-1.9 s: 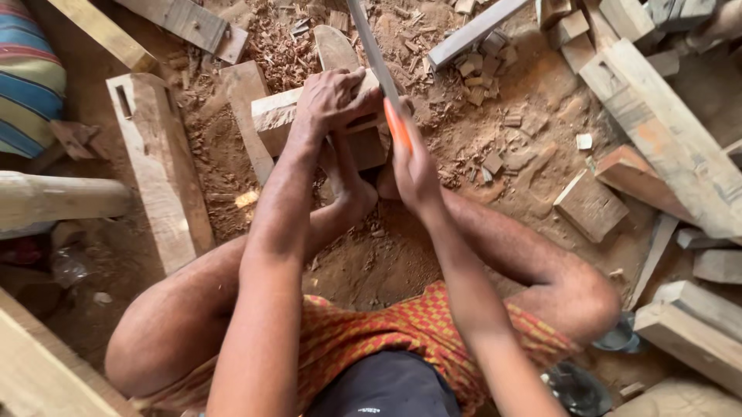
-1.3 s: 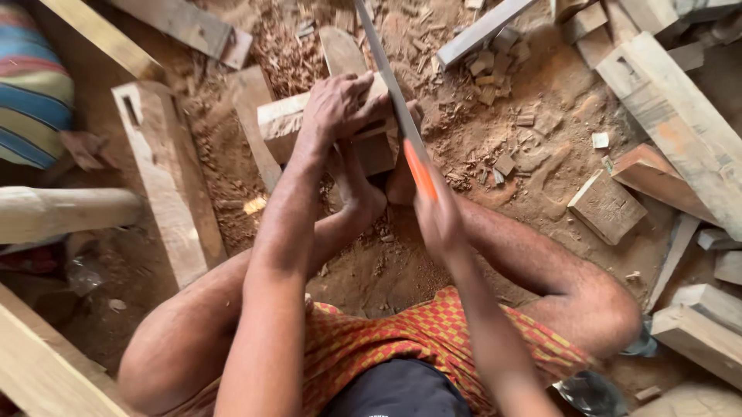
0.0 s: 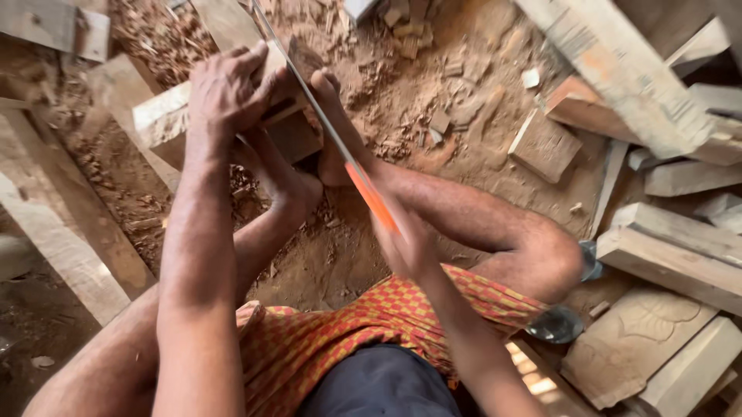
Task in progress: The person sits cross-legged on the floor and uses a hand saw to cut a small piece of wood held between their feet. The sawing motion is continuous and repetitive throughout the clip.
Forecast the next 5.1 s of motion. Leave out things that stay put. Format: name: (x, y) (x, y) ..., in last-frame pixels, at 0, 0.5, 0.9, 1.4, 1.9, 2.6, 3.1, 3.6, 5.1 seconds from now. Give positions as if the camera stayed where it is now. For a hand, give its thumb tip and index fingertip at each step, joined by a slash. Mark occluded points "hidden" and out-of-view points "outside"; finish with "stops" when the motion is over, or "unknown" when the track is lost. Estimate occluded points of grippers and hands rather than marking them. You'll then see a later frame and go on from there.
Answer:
hand saw with orange handle: (330, 131) (399, 213) (320, 74) (298, 43) (386, 175) (348, 125) (387, 212) (328, 107) (397, 213)
short wooden block with mortise slot: (215, 104) (223, 100) (229, 97) (231, 96) (228, 92) (227, 88) (235, 92) (225, 95) (227, 97)
right hand: (384, 233)/(381, 203) (471, 355)/(463, 319) (362, 154)/(359, 122) (360, 148)/(356, 113) (441, 284)/(434, 257) (409, 234)/(406, 202) (361, 189)/(348, 162) (383, 195)/(371, 169) (459, 334)/(457, 301)

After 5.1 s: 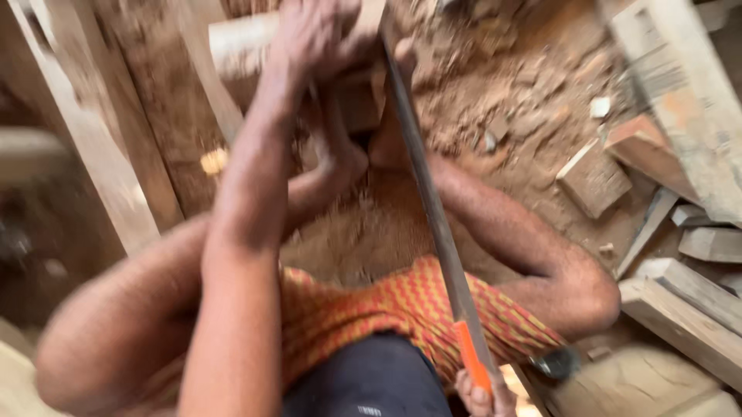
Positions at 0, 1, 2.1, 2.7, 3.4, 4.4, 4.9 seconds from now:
hand saw with orange handle: (431, 208) outside (436, 169) (409, 137) (391, 147) (398, 123) (367, 40)
short wooden block with mortise slot: (296, 49) (293, 40) (298, 41) (293, 53) (289, 55) (291, 59) (273, 61)
left hand: (372, 30)/(350, 7) (363, 21)/(346, 1) (336, 71)/outside (348, 81)/outside (339, 82)/(327, 5) (343, 77)/(329, 7) (336, 71)/outside
right hand: (466, 344)/(472, 311) (394, 79)/(395, 47) (464, 332)/(473, 290) (451, 283)/(452, 243) (428, 277)/(435, 240) (429, 242)/(436, 205) (381, 136)/(390, 101)

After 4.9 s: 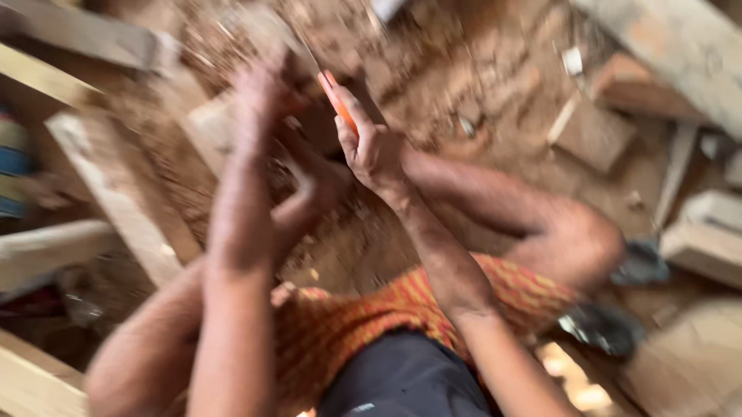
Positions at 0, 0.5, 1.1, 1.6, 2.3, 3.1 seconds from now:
hand saw with orange handle: (318, 70) (331, 96) (326, 100) (399, 215) (394, 148) (388, 134)
short wooden block with mortise slot: (257, 110) (265, 103) (260, 103) (268, 100) (267, 74) hidden
left hand: (313, 103)/(281, 43) (314, 104)/(279, 56) (309, 106)/(275, 61) (318, 96)/(285, 36) (319, 87)/(287, 21) unknown
right hand: (354, 147)/(355, 115) (368, 181)/(371, 145) (371, 200)/(371, 167) (497, 405)/(507, 382) (473, 310)/(469, 271) (448, 254)/(449, 214)

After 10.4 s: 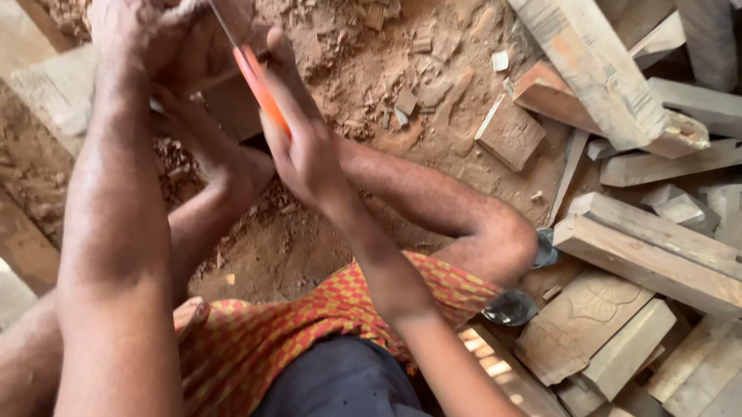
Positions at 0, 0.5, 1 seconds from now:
hand saw with orange handle: (243, 56) (290, 107) (361, 153)
short wooden block with mortise slot: (139, 72) (157, 69) (177, 59)
left hand: (206, 20)/(178, 8) (217, 12)/(193, 6) outside
right hand: (279, 132)/(277, 91) (357, 227)/(353, 195) (428, 305)/(420, 277)

